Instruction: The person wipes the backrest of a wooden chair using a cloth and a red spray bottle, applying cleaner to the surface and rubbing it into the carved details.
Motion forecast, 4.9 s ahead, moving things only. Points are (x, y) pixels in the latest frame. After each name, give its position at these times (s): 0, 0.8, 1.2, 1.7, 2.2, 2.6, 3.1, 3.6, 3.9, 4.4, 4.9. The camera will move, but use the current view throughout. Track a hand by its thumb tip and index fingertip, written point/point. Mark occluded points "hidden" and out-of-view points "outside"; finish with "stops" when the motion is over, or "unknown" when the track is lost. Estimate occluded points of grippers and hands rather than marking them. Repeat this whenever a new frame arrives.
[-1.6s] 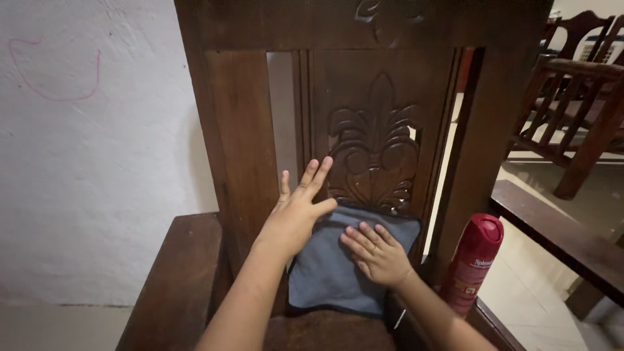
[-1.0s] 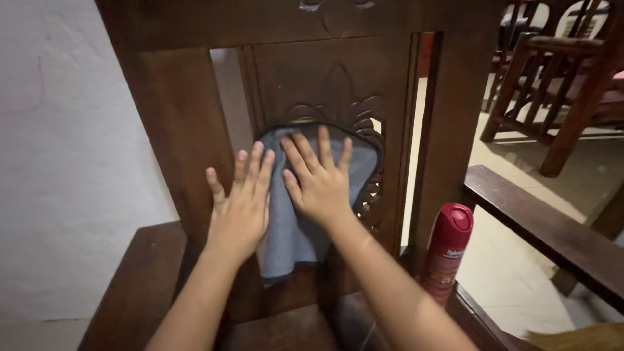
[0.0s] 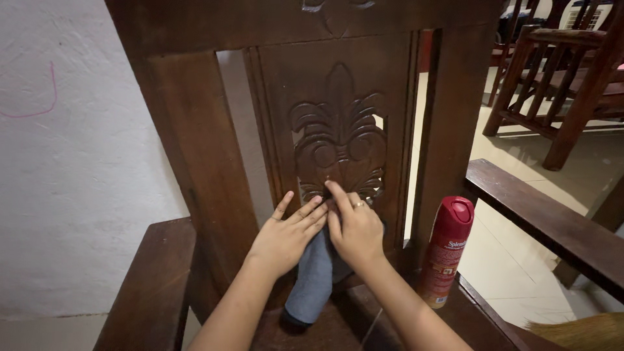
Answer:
gray and yellow cleaning cloth: (320, 268) (317, 266) (319, 267) (319, 278) (323, 241) (320, 249) (346, 258) (348, 265) (332, 242) (326, 245) (325, 203)
left hand: (306, 234)/(326, 211) (307, 235)/(322, 214) (308, 236)/(324, 217) (308, 237)/(322, 220) (296, 212)/(319, 179) (289, 210)/(303, 177) (283, 214)/(292, 172) (290, 217)/(288, 170) (288, 211)/(289, 168) (301, 221)/(287, 167) (298, 202)/(287, 159)
right hand: (331, 207)/(331, 179) (327, 197)/(327, 171) (328, 212)/(331, 191) (325, 215)/(326, 180) (333, 241)/(339, 235) (313, 225)/(330, 192) (327, 237)/(325, 207) (331, 241)/(331, 212) (319, 217)/(322, 188) (314, 225)/(320, 196) (302, 170)/(307, 133)

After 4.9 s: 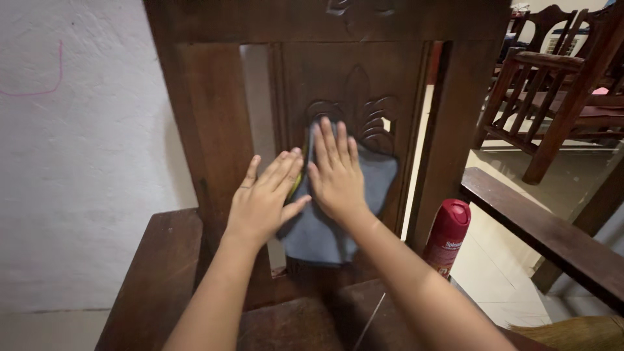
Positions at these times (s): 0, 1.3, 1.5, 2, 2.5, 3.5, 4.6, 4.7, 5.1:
gray and yellow cleaning cloth: (333, 200) (327, 173) (322, 218) (353, 269) (346, 232) (359, 189) (435, 264) (447, 259) (445, 264)
left hand: (309, 197)/(301, 155) (314, 200)/(314, 162) (313, 207)/(317, 170) (299, 222)/(326, 177) (297, 219)/(320, 171) (310, 197)/(307, 154) (431, 206)/(424, 192) (433, 196)/(423, 185) (459, 190)/(453, 180)
right hand: (311, 167)/(319, 130) (295, 134)/(295, 98) (289, 199)/(292, 166) (340, 245)/(347, 220) (365, 191)/(390, 171) (384, 139)/(415, 113) (451, 220)/(451, 199) (452, 219)/(459, 194) (464, 209)/(464, 190)

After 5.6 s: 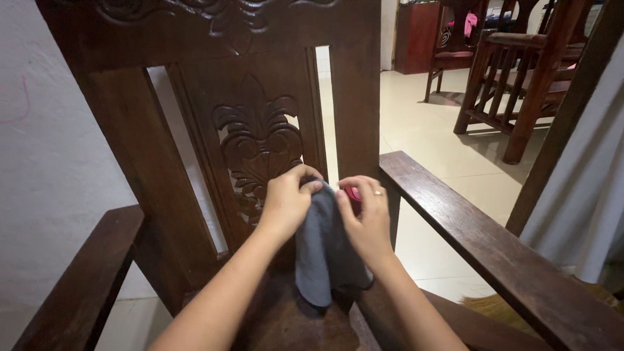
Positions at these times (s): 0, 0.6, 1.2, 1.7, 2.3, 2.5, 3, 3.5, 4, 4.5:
gray and yellow cleaning cloth: (327, 244) (303, 231) (255, 232) (247, 238) (255, 244) (261, 246) (269, 221) (284, 177) (287, 157) (287, 155)
red spray can: (353, 199) (355, 228) (345, 231) (342, 237) (367, 241) (361, 245) (367, 223) stops
left hand: (319, 184)/(319, 178) (294, 171)/(296, 162) (251, 178)/(252, 172) (240, 176)/(241, 170) (254, 181)/(254, 173) (260, 183)/(262, 175) (277, 160)/(279, 151) (296, 109)/(304, 102) (303, 87)/(307, 85) (303, 78)/(304, 75)
right hand: (341, 193)/(344, 185) (342, 208)/(359, 181) (327, 200)/(346, 176) (323, 203)/(343, 183) (351, 217)/(375, 196) (349, 222)/(373, 199) (288, 175)/(297, 161) (306, 134)/(312, 124) (310, 117)/(312, 102) (301, 120)/(308, 92)

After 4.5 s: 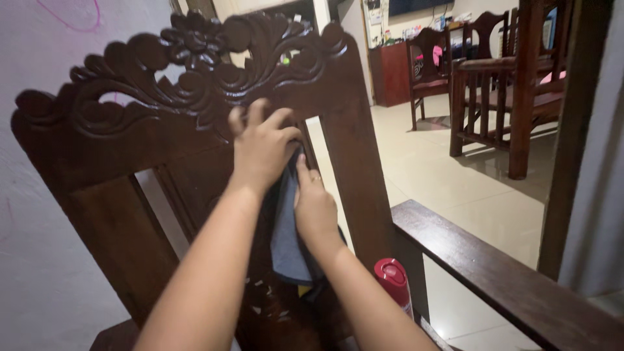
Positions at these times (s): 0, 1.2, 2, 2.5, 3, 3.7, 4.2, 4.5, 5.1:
gray and yellow cleaning cloth: (293, 224) (287, 208) (290, 208) (299, 212) (282, 217) (284, 213) (290, 212) (304, 210) (296, 228)
left hand: (295, 143)/(296, 141) (289, 132)/(294, 130) (285, 131)/(296, 121) (275, 132)/(288, 129) (290, 143)/(296, 133) (287, 130)/(295, 129) (294, 129)/(297, 126) (297, 131)/(300, 131) (298, 161)/(300, 159)
right hand: (301, 184)/(303, 155) (306, 162)/(304, 143) (309, 161)/(308, 149) (317, 165)/(320, 166) (307, 156)/(308, 149) (305, 148)/(310, 150) (305, 151)/(309, 158) (304, 152)/(315, 161) (308, 172)/(325, 181)

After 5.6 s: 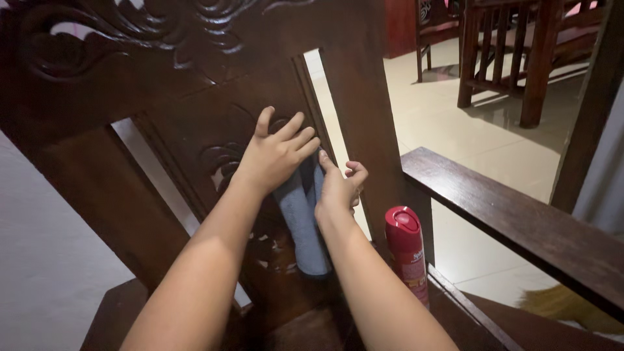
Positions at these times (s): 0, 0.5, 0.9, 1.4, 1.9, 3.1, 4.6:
gray and yellow cleaning cloth: (304, 214) (310, 238) (315, 258) (326, 286) (329, 298) (309, 255) (283, 155)
left hand: (302, 148)/(313, 139) (316, 178)/(325, 166) (322, 201)/(332, 189) (334, 237)/(345, 223) (337, 257)/(347, 242) (313, 215)/(338, 188) (278, 112)/(290, 62)
right hand: (320, 154)/(347, 165) (328, 186)/(353, 197) (335, 205)/(360, 215) (348, 235)/(370, 242) (349, 253)/(369, 253) (337, 212)/(375, 217) (299, 87)/(357, 97)

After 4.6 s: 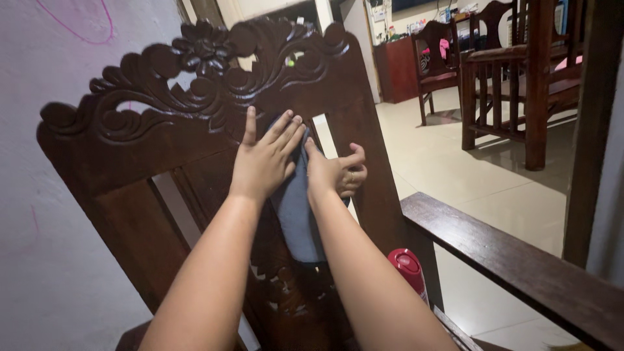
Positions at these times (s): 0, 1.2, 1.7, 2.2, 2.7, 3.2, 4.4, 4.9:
gray and yellow cleaning cloth: (296, 197) (341, 325) (327, 337) (312, 311) (294, 340) outside (368, 301) (316, 314)
red spray can: (409, 275) (409, 275) (409, 275) (409, 275) (394, 299) outside outside (390, 310)
left hand: (292, 163)/(301, 125) (342, 296)/(356, 269) (349, 338)/(357, 312) (308, 289)/(311, 264) (267, 306)/(265, 283) (219, 311)/(215, 280) (322, 285)/(323, 259) (291, 291)/(290, 261)
right hand: (309, 141)/(357, 147) (360, 286)/(368, 305) (356, 318)/(378, 304) (329, 303)/(330, 282) (371, 294)/(402, 262) (284, 339)/(296, 295) (409, 252)/(401, 247) (403, 326)/(384, 290)

